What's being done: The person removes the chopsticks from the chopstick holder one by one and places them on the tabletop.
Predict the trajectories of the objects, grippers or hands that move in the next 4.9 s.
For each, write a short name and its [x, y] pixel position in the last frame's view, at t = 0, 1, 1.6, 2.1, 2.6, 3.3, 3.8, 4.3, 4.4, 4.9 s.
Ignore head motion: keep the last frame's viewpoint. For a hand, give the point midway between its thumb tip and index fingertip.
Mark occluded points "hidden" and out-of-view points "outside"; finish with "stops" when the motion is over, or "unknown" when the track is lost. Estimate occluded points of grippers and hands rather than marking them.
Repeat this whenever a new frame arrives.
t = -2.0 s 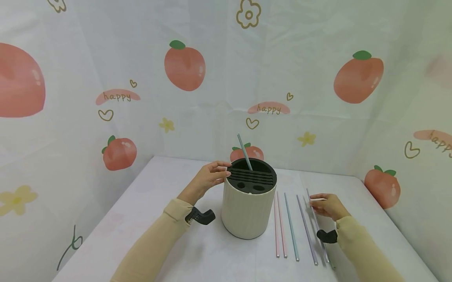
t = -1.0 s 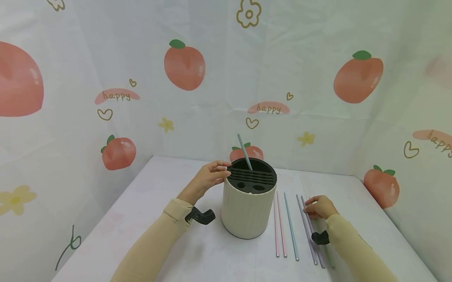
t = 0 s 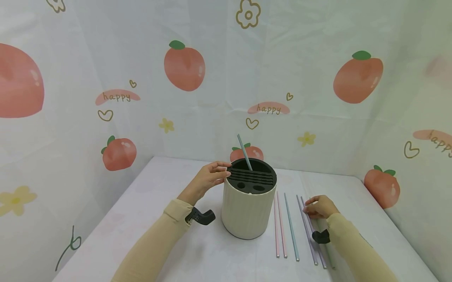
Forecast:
green chopstick: [246, 154] [246, 154] [246, 154] [246, 154] [253, 150] [321, 134] [333, 202] [329, 229] stops
right hand: [305, 210] [269, 126] [244, 144] [242, 151] [252, 134] [327, 107] [327, 178] [321, 211] stops

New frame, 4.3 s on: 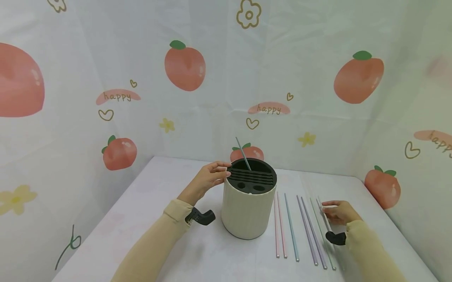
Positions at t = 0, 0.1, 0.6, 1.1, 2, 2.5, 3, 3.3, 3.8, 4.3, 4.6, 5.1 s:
blue chopstick: [244, 154] [244, 154] [244, 154] [244, 154] [244, 154] [244, 154] [244, 154] [244, 154] [245, 155] [263, 132] [300, 121] [307, 186]
right hand: [322, 211] [321, 212] [320, 213] [318, 214] [304, 144] [255, 131] [241, 144] [239, 150] [240, 152] [266, 110] [307, 97] [304, 158]

